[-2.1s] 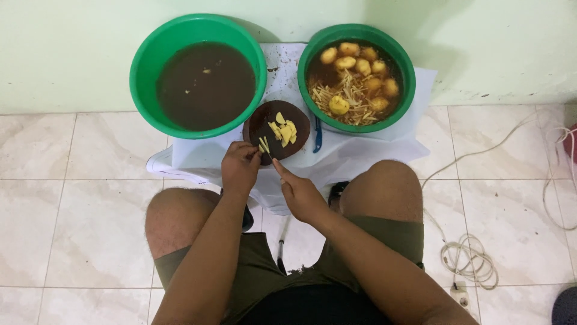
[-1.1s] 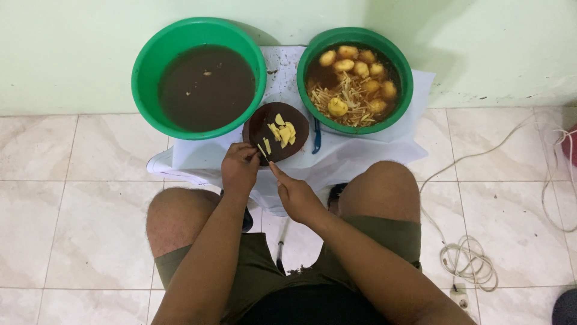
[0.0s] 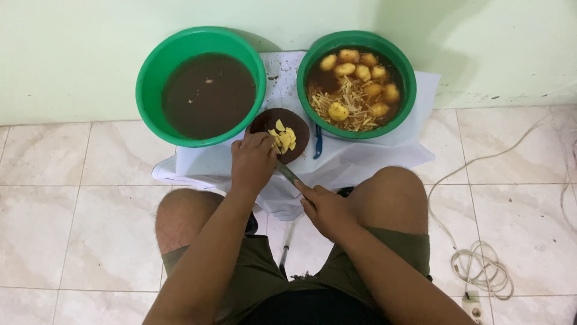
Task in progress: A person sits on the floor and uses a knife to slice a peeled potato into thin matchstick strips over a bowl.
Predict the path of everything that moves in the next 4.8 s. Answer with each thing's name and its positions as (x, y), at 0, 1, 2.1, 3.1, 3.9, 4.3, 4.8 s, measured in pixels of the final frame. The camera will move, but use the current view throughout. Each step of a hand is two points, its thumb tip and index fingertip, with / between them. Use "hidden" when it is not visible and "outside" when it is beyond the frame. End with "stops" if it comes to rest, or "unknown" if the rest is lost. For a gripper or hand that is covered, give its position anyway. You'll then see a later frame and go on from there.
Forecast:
kitchen knife: (286, 172) (281, 159) (275, 166) stops
left hand: (278, 148)/(273, 139) (249, 159)/(246, 152) (262, 162)/(256, 152) stops
right hand: (304, 199)/(295, 181) (297, 176)/(290, 166) (293, 192)/(281, 171) (294, 190)/(281, 171) stops

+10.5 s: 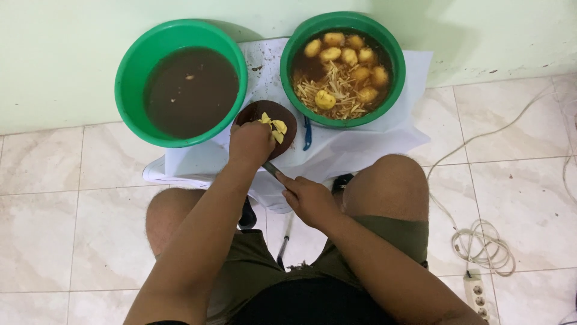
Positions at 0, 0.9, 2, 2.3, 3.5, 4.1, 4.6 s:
kitchen knife: (272, 170) (270, 163) (266, 159) (265, 165) (259, 159) (260, 163) (262, 167)
left hand: (270, 138)/(267, 136) (237, 158)/(239, 158) (247, 158)/(243, 149) (251, 157)/(248, 150) (249, 157)/(246, 153) (248, 155)/(246, 152) (261, 132)/(260, 122)
right hand: (287, 190)/(279, 173) (286, 176)/(278, 166) (285, 182)/(273, 162) (285, 188)/(273, 169) (277, 183)/(264, 162) (279, 187)/(267, 167) (280, 188)/(269, 170)

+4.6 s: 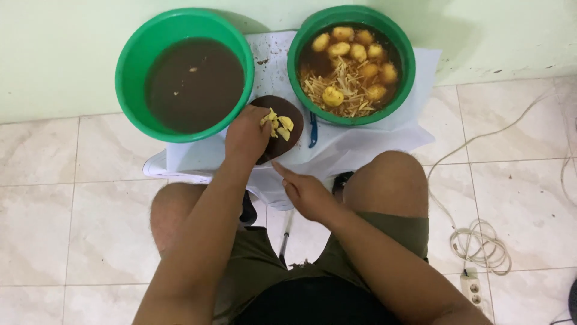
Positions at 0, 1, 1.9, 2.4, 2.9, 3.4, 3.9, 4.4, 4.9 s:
kitchen knife: (270, 160) (274, 151) (266, 156) (268, 159) (266, 156) (264, 156) (264, 158) (266, 148) (275, 147)
left hand: (268, 124)/(267, 114) (250, 150)/(246, 148) (255, 151)/(252, 147) (255, 150)/(253, 147) (255, 151)/(252, 147) (254, 150)/(251, 147) (253, 150)/(251, 147) (250, 144)/(249, 140) (274, 147)/(265, 139)
right hand: (288, 182)/(276, 163) (292, 174)/(280, 155) (284, 180)/(274, 160) (287, 184)/(275, 164) (283, 180)/(272, 159) (282, 180)/(271, 160) (282, 181)/(271, 161) (280, 171)/(272, 152) (285, 169)/(282, 156)

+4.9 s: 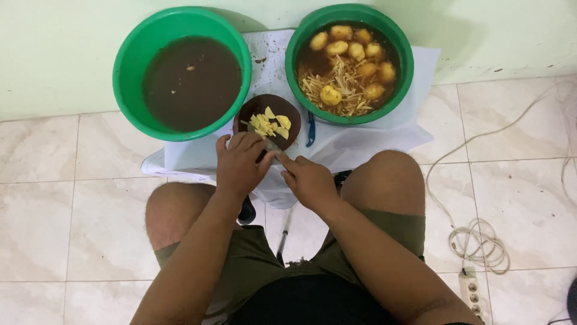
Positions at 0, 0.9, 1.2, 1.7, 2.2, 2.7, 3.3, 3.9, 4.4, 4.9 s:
kitchen knife: (273, 148) (273, 160) (277, 157) (281, 154) (269, 155) (267, 152) (264, 152) stops
half-round potato slice: hidden (270, 108) (235, 144) (257, 146) stops
left hand: (273, 148)/(264, 140) (265, 107)/(266, 102) (229, 142)/(230, 135) (252, 151)/(248, 140) (258, 149)/(253, 139) (257, 149)/(252, 140) (257, 149)/(251, 142) stops
right hand: (284, 170)/(280, 156) (287, 172)/(278, 162) (287, 166)/(280, 155) (292, 167)/(284, 151) (289, 182)/(276, 161) (285, 176)/(273, 156) stops

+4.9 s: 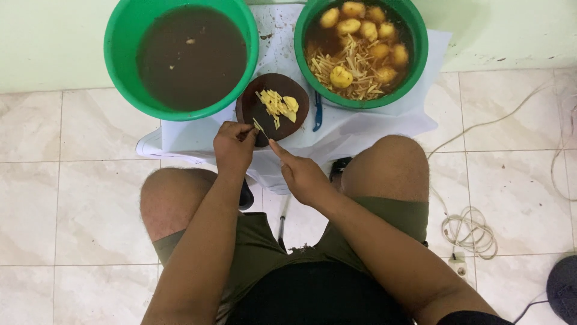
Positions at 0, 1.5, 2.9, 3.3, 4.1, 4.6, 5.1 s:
kitchen knife: (267, 137) (278, 135) (277, 143) (287, 142) (292, 137) (320, 113) (319, 111)
small potato piece: hidden hidden (270, 98) (256, 133) hidden hidden hidden
left hand: (254, 132)/(251, 129) (274, 134)/(269, 121) (280, 100)/(275, 90) (258, 138)/(250, 131) (268, 116)/(264, 106) (295, 107)/(290, 96) (282, 104)/(280, 91)
right hand: (288, 165)/(274, 141) (291, 156)/(285, 139) (297, 166)/(287, 151) (300, 157)/(290, 141) (306, 157)/(297, 141) (331, 144)/(323, 126) (328, 142)/(320, 125)

